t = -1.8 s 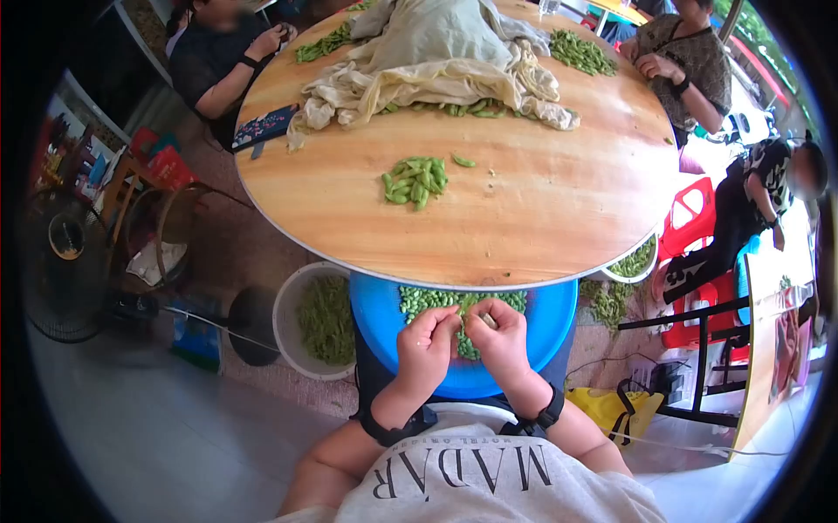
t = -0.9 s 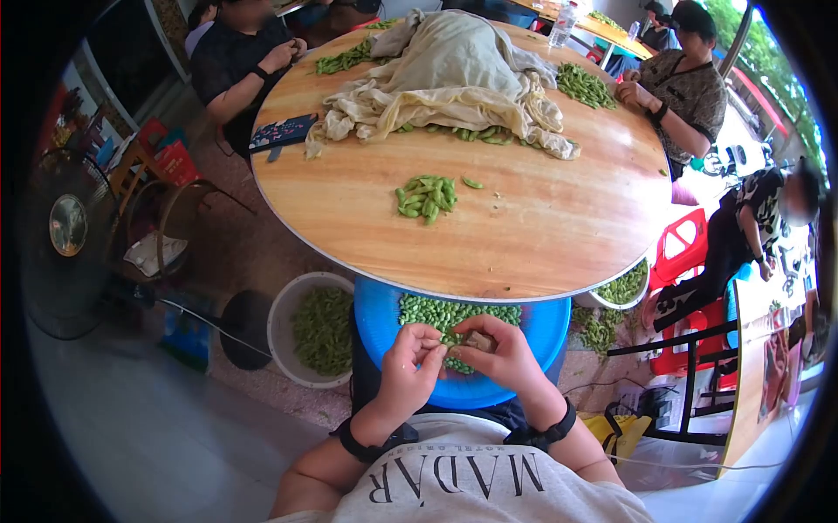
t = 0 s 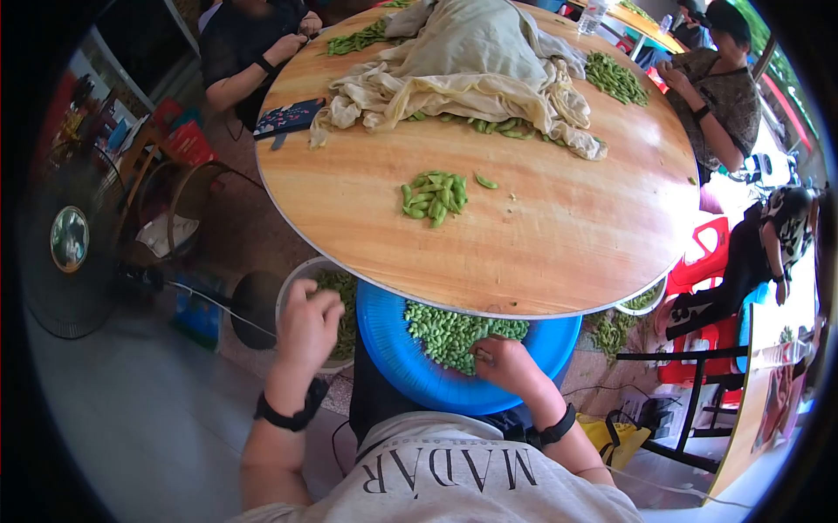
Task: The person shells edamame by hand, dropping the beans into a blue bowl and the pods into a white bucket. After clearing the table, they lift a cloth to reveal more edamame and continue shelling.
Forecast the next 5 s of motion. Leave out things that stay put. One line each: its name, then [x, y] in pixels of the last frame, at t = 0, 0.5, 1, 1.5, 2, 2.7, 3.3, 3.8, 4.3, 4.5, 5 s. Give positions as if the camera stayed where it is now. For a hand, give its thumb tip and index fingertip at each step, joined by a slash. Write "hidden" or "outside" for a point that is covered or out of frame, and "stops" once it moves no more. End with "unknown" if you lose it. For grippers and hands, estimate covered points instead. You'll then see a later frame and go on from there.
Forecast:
green edamame pod: [407, 194] [404, 185] [456, 338] [468, 350] [465, 346] [476, 345] [436, 363] hidden hidden hidden hidden
green edamame pod: hidden hidden hidden hidden hidden hidden hidden hidden [471, 270] [468, 327] [469, 357]
left hand: [338, 305]/[335, 300] [397, 196]/[388, 192] [457, 344]/[456, 328] [462, 359]/[461, 346] [460, 344]/[465, 343] [461, 344]/[469, 349] [425, 363]/[429, 362] [440, 216]/[442, 205] [462, 276]/[465, 272] [465, 337]/[464, 326] [461, 362]/[461, 353]
right hand: [477, 362]/[475, 351] [468, 369]/[464, 359] [470, 328]/[471, 343] [484, 337]/[473, 358] [471, 346]/[470, 354] [482, 352]/[481, 355] [472, 374]/[476, 363] [476, 371]/[476, 358] [504, 318]/[497, 322] [480, 321]/[474, 318] [490, 344]/[474, 366]

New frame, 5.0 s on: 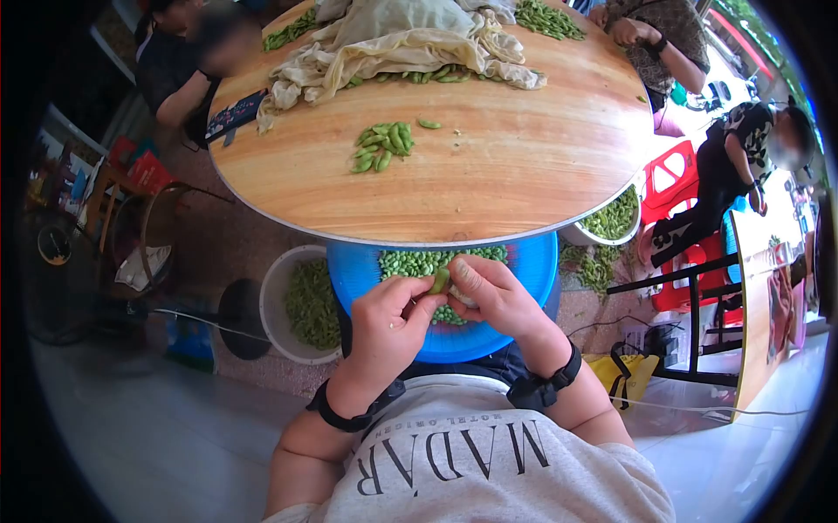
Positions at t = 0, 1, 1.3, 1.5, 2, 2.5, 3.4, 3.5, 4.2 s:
green edamame pod: [440, 280] [443, 272] [450, 279] [446, 274] [426, 290] [425, 304] hidden hidden hidden
green edamame pod: hidden hidden hidden hidden hidden [361, 162] [361, 158] [373, 169] [444, 282]
left hand: [434, 287]/[431, 277] [431, 268]/[438, 277] [436, 270]/[441, 282] [437, 273]/[440, 282] [425, 296]/[428, 287] [418, 317]/[424, 293] [358, 172]/[352, 166] [371, 186]/[364, 181] [434, 291]/[436, 281]
right hand: [458, 260]/[449, 290] [445, 284]/[450, 283] [459, 289]/[464, 284] [453, 275]/[462, 265] [471, 282]/[474, 268] [441, 310]/[439, 303] [467, 255]/[457, 261] [469, 237]/[455, 254] [455, 261]/[444, 295]

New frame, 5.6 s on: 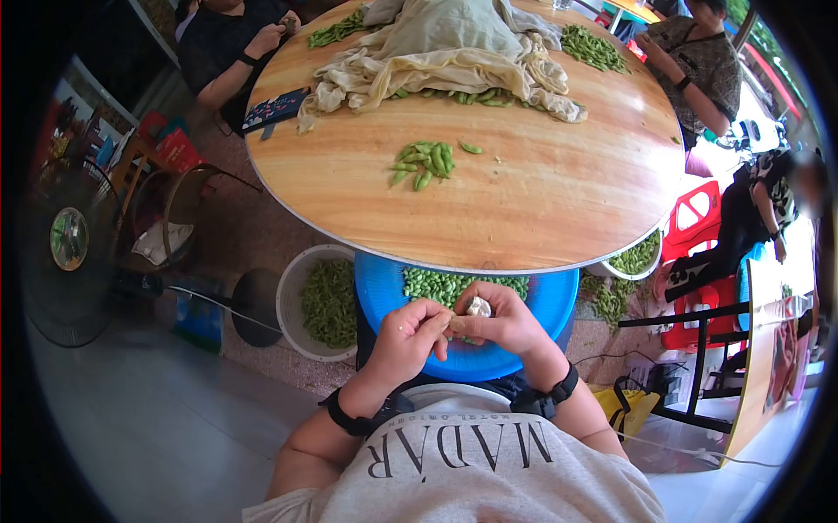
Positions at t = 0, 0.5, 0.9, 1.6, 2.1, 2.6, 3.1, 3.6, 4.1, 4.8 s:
green edamame pod: [398, 178] [398, 178] [394, 174] [447, 314] [439, 327] [434, 312] [432, 313] [427, 316] [422, 330] hidden
left hand: [447, 318]/[452, 323] [375, 298]/[371, 285] [397, 178]/[392, 171] [442, 324]/[442, 317] [438, 328]/[441, 325] [430, 312]/[433, 312] [428, 319]/[429, 316] [419, 306]/[426, 314] [416, 320]/[424, 331] [324, 304]/[320, 293]
right hand: [455, 323]/[461, 317] [482, 315]/[474, 302] [478, 318]/[474, 313] [457, 300]/[450, 329] [442, 317]/[444, 335] [439, 302]/[439, 322] [438, 302]/[436, 324] [430, 315]/[433, 323] [420, 331]/[428, 333] [418, 277]/[417, 264]

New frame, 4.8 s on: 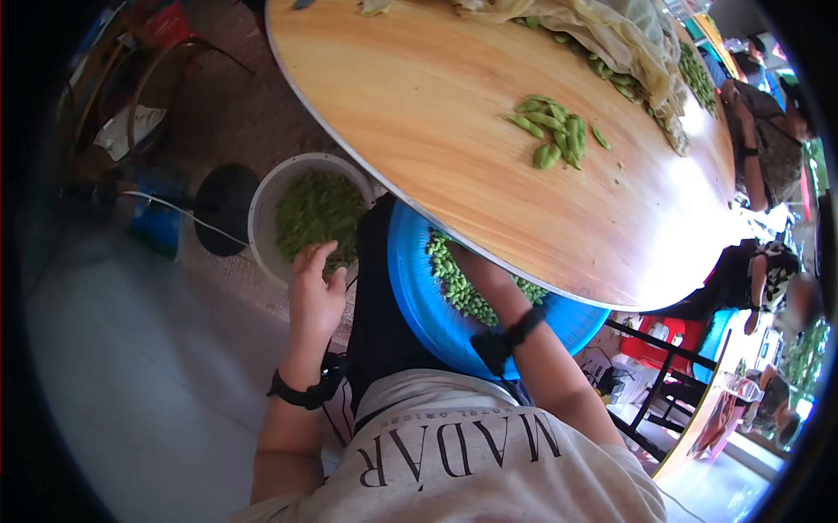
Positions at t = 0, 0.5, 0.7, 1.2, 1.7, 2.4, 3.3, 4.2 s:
green edamame pod: [551, 157] [551, 157] [551, 157] [551, 157] [568, 200] [577, 336] [546, 338] [533, 340]
left hand: [341, 266]/[337, 250] [407, 299]/[411, 292] [391, 301]/[398, 304] [484, 182]/[500, 149] [565, 229]/[562, 229] [572, 357]/[577, 348] [547, 335]/[548, 339] [539, 349]/[540, 334]
right hand: [460, 246]/[462, 230] [420, 313]/[423, 299] [403, 327]/[403, 314] [485, 380]/[483, 363] [613, 345]/[601, 331] [617, 337]/[574, 356] [567, 352]/[555, 354] [544, 363]/[544, 351]

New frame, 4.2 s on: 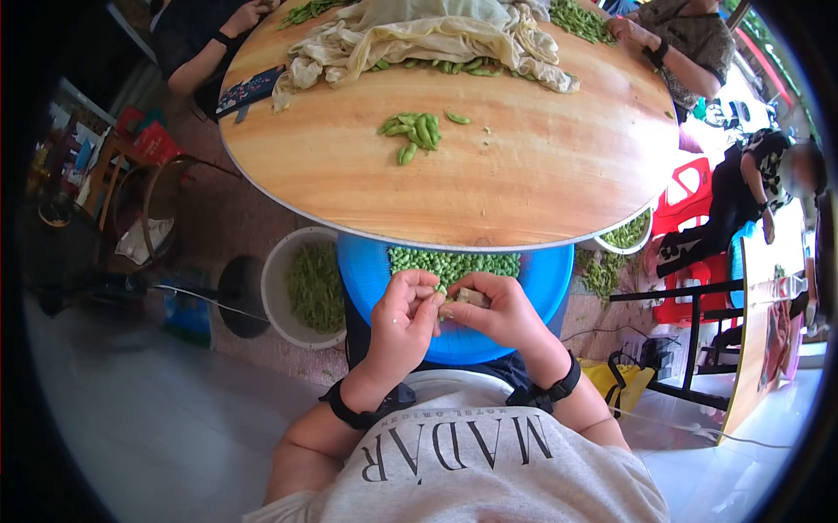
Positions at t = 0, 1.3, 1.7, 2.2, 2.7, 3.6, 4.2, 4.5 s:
green edamame pod: [457, 118] [499, 172] hidden hidden hidden hidden hidden hidden
green edamame pod: hidden hidden [394, 175] [455, 292] [461, 277] [446, 291] [439, 292] [430, 283]
left hand: [439, 297]/[433, 283] [398, 130]/[391, 125] [385, 179]/[390, 168] [448, 301]/[450, 292] [453, 290]/[450, 280] [432, 287]/[437, 294] [434, 293]/[429, 285] [429, 290]/[428, 274]
right hand: [448, 308]/[453, 301] [514, 172]/[513, 170] [610, 285]/[610, 272] [469, 299]/[468, 283] [484, 261]/[463, 292] [457, 290]/[466, 284] [441, 307]/[449, 292] [440, 299]/[440, 289]

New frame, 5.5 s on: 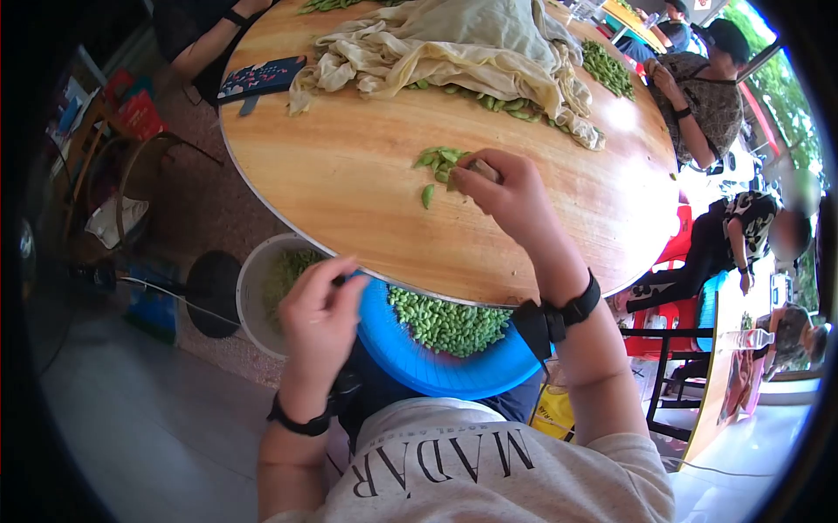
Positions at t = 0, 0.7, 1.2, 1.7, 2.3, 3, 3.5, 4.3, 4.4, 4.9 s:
green edamame pod: [453, 178] [509, 320] [511, 323] [490, 336] [485, 353] [393, 321] hidden hidden hidden hidden
green edamame pod: hidden hidden hidden hidden hidden hidden [481, 186] [505, 318] [507, 323] [497, 321]
left hand: [359, 277]/[353, 256] [502, 336]/[503, 326] [504, 339]/[505, 335] [481, 346]/[479, 346] [485, 361]/[480, 343] [384, 330]/[380, 318] [364, 295]/[366, 291] [491, 329]/[493, 319] [494, 332]/[496, 323] [486, 326]/[488, 329]
right hand: [456, 176]/[459, 178] [530, 304]/[517, 332] [525, 320]/[518, 338] [497, 343]/[498, 330] [494, 367]/[496, 355] [511, 351]/[513, 342] [481, 190]/[493, 189] [528, 303]/[511, 333] [526, 310]/[514, 337] [503, 328]/[503, 335]

